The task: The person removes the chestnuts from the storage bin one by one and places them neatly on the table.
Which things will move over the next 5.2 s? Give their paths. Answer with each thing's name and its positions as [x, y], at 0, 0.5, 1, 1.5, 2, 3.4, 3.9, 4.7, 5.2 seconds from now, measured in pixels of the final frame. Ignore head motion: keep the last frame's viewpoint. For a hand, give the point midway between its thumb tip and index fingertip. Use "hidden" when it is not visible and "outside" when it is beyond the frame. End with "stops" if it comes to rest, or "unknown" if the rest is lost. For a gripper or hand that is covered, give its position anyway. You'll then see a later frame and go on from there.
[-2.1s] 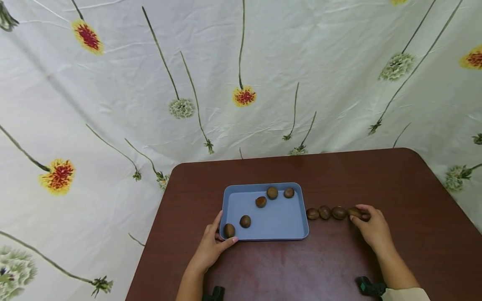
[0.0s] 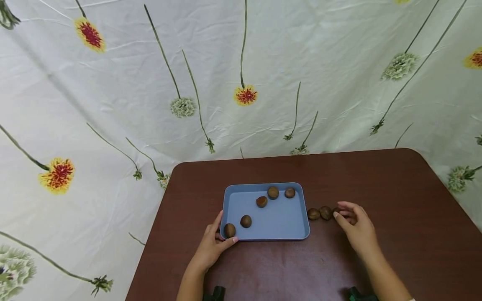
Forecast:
right hand: [326, 206] [305, 213] [284, 222] [267, 227] [252, 227] [220, 228] [218, 229] [221, 227] [222, 222]

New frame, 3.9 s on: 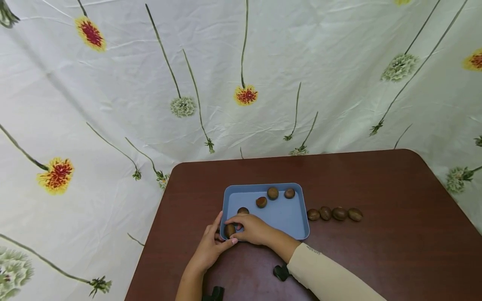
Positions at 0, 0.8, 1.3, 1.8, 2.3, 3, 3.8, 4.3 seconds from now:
brown chestnut: [230, 230] [232, 228] [233, 224] [241, 215] [253, 216] [286, 218] [318, 223] [319, 227]
right hand: [218, 229] [220, 228] [222, 222] [230, 214] [241, 214] [273, 217] [306, 219] [306, 225]

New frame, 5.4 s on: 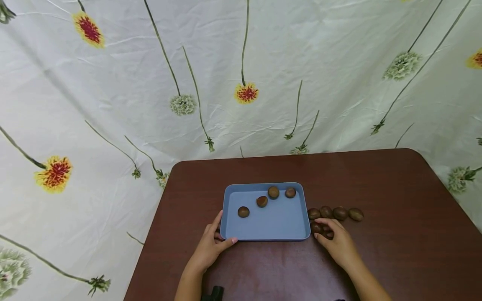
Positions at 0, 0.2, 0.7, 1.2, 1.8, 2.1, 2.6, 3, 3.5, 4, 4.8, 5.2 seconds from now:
right hand: [305, 226] [305, 226] [306, 226] [308, 221] [298, 218] [290, 219] [276, 219] [267, 216] [257, 211] [255, 204] [250, 206] [249, 207]

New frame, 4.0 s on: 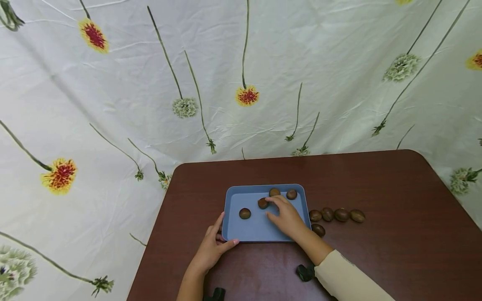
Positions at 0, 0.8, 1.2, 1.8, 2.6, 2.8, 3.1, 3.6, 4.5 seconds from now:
brown chestnut: [263, 203] [261, 205] [261, 209] [263, 209] [269, 207] [274, 207] [284, 208] [307, 213] [336, 226]
right hand: [256, 206] [251, 207] [250, 209] [251, 209] [259, 206] [264, 205] [272, 205] [294, 211] [324, 223]

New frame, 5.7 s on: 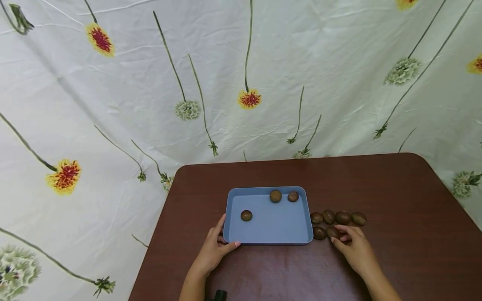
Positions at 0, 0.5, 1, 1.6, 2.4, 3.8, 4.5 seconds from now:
right hand: [323, 232] [324, 232] [326, 232] [328, 225] [304, 223] [256, 221] [243, 216]

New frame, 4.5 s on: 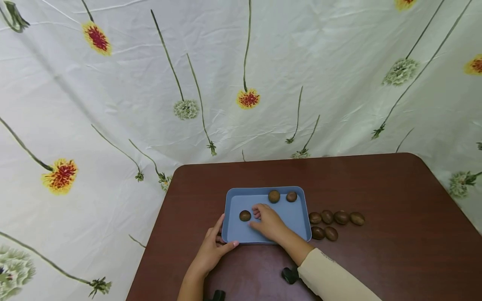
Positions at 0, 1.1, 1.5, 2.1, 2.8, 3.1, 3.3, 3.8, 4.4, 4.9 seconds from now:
brown chestnut: [245, 216] [246, 218] [248, 216] [262, 215] [285, 213] [297, 216] [304, 216] [325, 222] [341, 227] [344, 231]
right hand: [241, 216] [236, 218] [238, 215] [251, 213] [274, 212] [286, 214] [294, 214] [315, 218] [331, 224] [334, 229]

